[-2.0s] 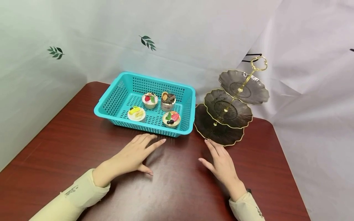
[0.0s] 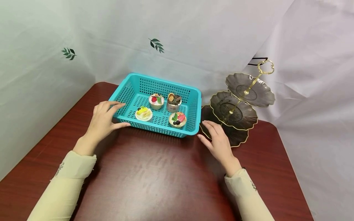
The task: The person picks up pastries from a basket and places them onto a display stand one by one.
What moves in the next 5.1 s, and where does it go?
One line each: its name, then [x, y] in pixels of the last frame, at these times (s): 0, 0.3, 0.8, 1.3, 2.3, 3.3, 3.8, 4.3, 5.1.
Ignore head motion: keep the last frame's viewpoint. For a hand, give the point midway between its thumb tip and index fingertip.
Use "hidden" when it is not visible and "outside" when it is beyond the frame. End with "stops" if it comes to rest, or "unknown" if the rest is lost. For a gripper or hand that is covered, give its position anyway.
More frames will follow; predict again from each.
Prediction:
left hand: [122, 115] [118, 114] [115, 111] stops
right hand: [199, 130] [197, 127] [192, 120] [184, 115] [176, 118] [174, 123] [174, 123] [174, 123] [175, 118]

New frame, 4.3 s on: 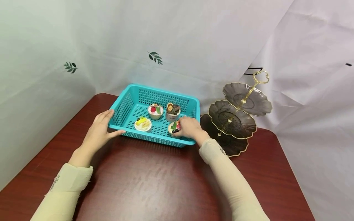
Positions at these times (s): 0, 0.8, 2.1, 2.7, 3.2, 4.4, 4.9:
cupcake with pink fruit, blueberries and green leaf: [176, 129] [177, 123] [189, 118] [198, 116] [205, 115] [230, 102] [245, 96]
right hand: [173, 131] [174, 126] [186, 120] [196, 117] [203, 115] [229, 101] [247, 95]

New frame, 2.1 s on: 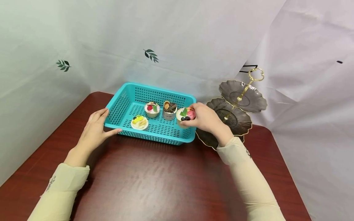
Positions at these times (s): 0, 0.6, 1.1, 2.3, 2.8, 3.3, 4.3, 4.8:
cupcake with pink fruit, blueberries and green leaf: [186, 117] [195, 115] [202, 113] [226, 100] [241, 94] [257, 96] [258, 91] [254, 88]
right hand: [183, 118] [193, 115] [200, 113] [225, 99] [243, 93] [258, 95] [259, 89] [257, 87]

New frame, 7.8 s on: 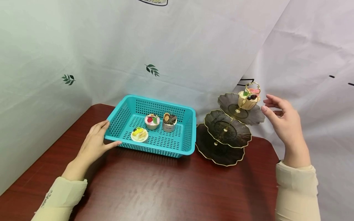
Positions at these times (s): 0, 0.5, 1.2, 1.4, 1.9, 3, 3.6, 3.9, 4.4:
right hand: [265, 101] [248, 111] [223, 123] [216, 127] [196, 135] [180, 132] [175, 126] [174, 123] [173, 121]

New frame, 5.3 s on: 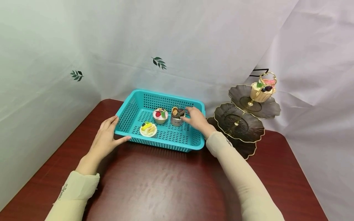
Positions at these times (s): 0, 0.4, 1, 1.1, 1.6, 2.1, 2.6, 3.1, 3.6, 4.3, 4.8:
right hand: [180, 112] [179, 112] [176, 112] [176, 113] [175, 116] [175, 116] [174, 116] [175, 116] [174, 115] [173, 116] [176, 114]

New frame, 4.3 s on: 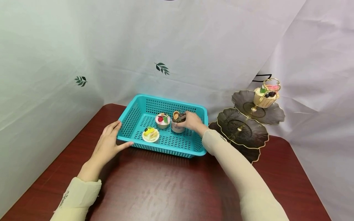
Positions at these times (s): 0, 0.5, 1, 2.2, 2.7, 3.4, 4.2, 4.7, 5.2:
chocolate dessert cup with orange slice and cookie: [179, 122] [181, 120] [181, 120] [184, 122] [191, 121] [198, 120] [211, 118] [218, 117] [232, 112]
right hand: [175, 121] [178, 118] [178, 118] [182, 120] [189, 119] [197, 118] [212, 118] [219, 115] [236, 109]

